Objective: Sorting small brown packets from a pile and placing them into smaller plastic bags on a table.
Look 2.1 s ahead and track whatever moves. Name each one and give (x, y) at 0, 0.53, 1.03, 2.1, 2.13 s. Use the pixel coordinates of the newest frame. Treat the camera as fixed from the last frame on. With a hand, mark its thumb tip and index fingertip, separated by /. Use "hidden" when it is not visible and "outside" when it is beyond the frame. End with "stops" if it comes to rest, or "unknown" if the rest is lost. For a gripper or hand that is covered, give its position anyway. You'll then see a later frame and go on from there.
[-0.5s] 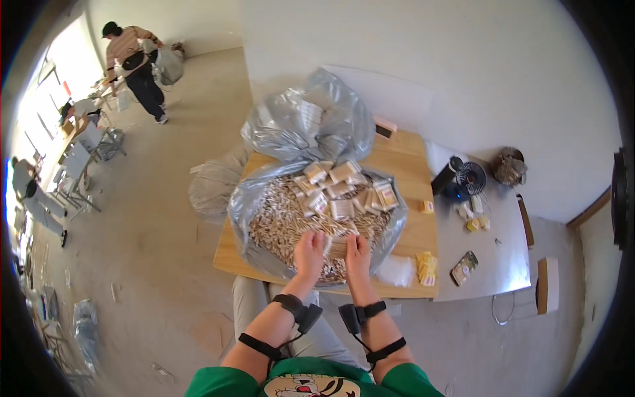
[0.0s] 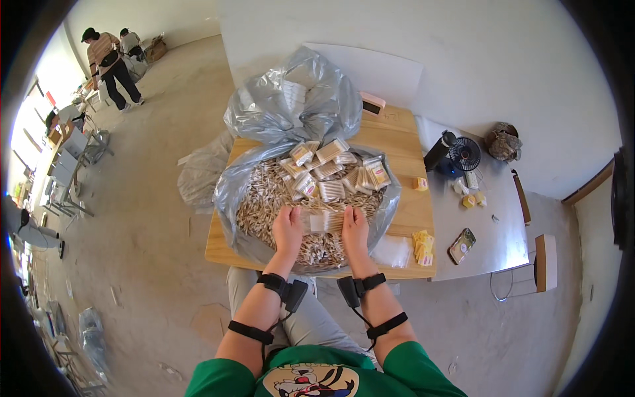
small clear plastic bag: (315, 220) (295, 212) (295, 219) (324, 245) (328, 248)
left hand: (298, 207)/(294, 217) (278, 199)/(273, 207) (280, 202)/(273, 207) (303, 227)/(303, 241) (309, 229)/(308, 243)
right hand: (348, 207)/(349, 218) (352, 194)/(356, 191) (316, 215)/(309, 217) (425, 256)/(426, 256) (424, 256)/(425, 256)

